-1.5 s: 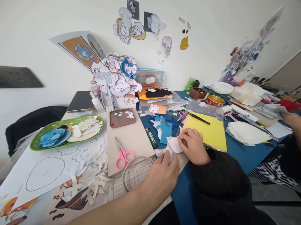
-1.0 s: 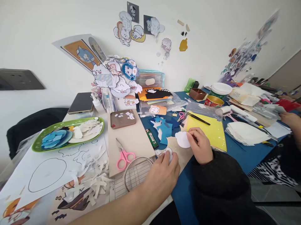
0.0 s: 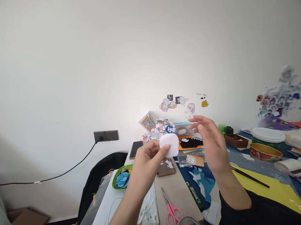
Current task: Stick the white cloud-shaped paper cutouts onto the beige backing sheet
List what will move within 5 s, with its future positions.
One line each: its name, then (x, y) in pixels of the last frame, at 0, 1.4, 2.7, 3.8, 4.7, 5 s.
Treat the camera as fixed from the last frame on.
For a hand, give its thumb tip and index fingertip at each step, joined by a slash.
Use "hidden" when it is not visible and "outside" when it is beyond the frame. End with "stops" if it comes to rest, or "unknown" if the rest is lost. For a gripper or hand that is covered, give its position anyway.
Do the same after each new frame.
white cloud-shaped paper cutout: (169, 145) outside (210, 170) (186, 151) (201, 139) (192, 144)
beige backing sheet: (215, 203) (216, 161) (205, 206) stops
left hand: (170, 145)/(169, 151) (198, 169)/(195, 173) (194, 162)/(193, 154) (176, 155)/(177, 156) (174, 163)/(194, 154) (194, 170)/(193, 143)
right hand: (200, 127)/(193, 118) outside (227, 131)/(185, 124) (223, 123)/(198, 123) (203, 130)/(202, 127) (192, 143)/(190, 135)

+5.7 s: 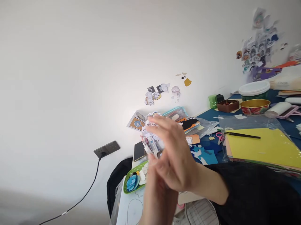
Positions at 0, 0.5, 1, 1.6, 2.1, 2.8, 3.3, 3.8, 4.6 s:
white cloud-shaped paper cutout: (162, 152) (165, 165) (156, 169) (198, 143) (190, 151) (190, 165) (189, 162) (190, 162) (191, 159)
left hand: (149, 150)/(172, 136) (149, 143)/(173, 141) (144, 143)/(168, 138) (129, 145)/(160, 131) (124, 149)/(161, 130) (120, 155)/(159, 132) (124, 152)/(160, 130) (122, 151)/(162, 132) (118, 152)/(161, 131)
right hand: (155, 158)/(145, 129) (161, 129)/(156, 128) (159, 161)/(162, 165) (197, 128)/(200, 128) (174, 135)/(172, 131) (168, 148)/(164, 152) (168, 146)/(165, 151) (169, 146)/(167, 151) (169, 138)/(163, 141)

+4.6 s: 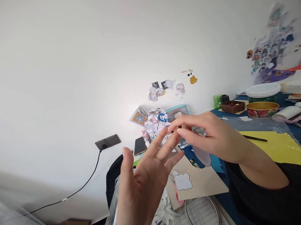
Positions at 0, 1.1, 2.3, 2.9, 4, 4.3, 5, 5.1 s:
white cloud-shaped paper cutout: (202, 156) (197, 167) (166, 140) (164, 127) (174, 122) (158, 134) (161, 128) (172, 117)
left hand: (125, 144)/(170, 126) (165, 152)/(160, 121) (106, 164)/(153, 122) (106, 148)/(153, 119) (101, 154)/(154, 121) (101, 155)/(155, 121) (100, 152)/(151, 122) (101, 152)/(151, 123)
right hand: (180, 133)/(172, 136) (175, 139)/(180, 147) (161, 138)/(165, 115) (172, 125)/(161, 129) (178, 120)/(166, 124) (162, 144)/(155, 141) (168, 127)/(158, 130) (177, 113)/(168, 119)

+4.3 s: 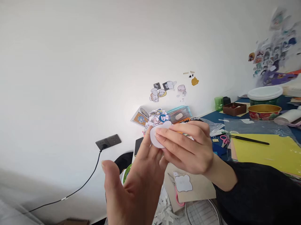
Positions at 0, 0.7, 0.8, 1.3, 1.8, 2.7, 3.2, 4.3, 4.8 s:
white cloud-shaped paper cutout: (160, 135) (163, 129) (174, 119) (167, 131) (152, 136) (168, 128) (164, 132) (167, 136) (143, 133)
left hand: (105, 155)/(157, 122) (104, 152)/(154, 123) (104, 151)/(153, 124) (158, 143)/(158, 134) (150, 136)/(149, 144) (120, 142)/(152, 123) (122, 144)/(156, 123) (162, 142)/(157, 131) (139, 147)/(136, 141)
right hand: (164, 145)/(157, 142) (170, 128)/(160, 131) (179, 115)/(170, 120) (170, 124)/(161, 121) (185, 111)/(175, 109) (174, 130)/(165, 135) (167, 134)/(160, 140) (167, 135)/(161, 128) (178, 114)/(162, 113)

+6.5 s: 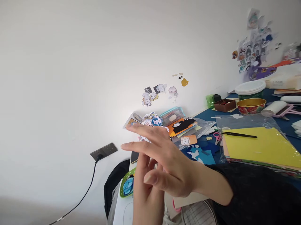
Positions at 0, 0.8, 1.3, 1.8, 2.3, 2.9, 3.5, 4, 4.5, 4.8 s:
white cloud-shaped paper cutout: (172, 141) (158, 148) (164, 138) (149, 156) (146, 159) (153, 165) (156, 146) (158, 147) (155, 148) (151, 147)
left hand: (163, 153)/(160, 143) (151, 152)/(149, 151) (137, 144)/(141, 137) (130, 147)/(150, 139) (126, 147)/(153, 133) (132, 145)/(163, 139) (132, 144)/(152, 131) (134, 144)/(155, 132) (140, 145)/(151, 133) (139, 145)/(149, 135)
right hand: (142, 184)/(120, 150) (159, 141)/(154, 135) (164, 131)/(164, 134) (145, 161)/(144, 148) (152, 163)/(146, 127) (155, 160)/(154, 162) (153, 148)/(153, 137) (154, 140)/(151, 133) (159, 155)/(152, 132) (157, 153)/(155, 154)

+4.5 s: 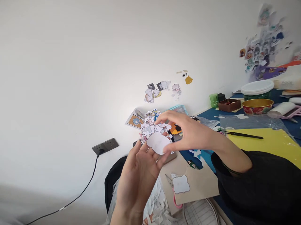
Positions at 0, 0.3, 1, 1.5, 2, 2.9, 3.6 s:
white cloud-shaped paper cutout: (159, 143) (155, 142) (115, 183) hidden hidden (134, 171) (132, 176)
left hand: (143, 139)/(154, 129) (143, 140)/(152, 130) (116, 146)/(129, 130) (127, 146)/(128, 131) (163, 151)/(151, 126) (131, 137)/(150, 129) (130, 139)/(141, 130)
right hand: (163, 150)/(156, 128) (160, 148)/(159, 150) (130, 193)/(119, 185) (138, 188)/(126, 142) unknown

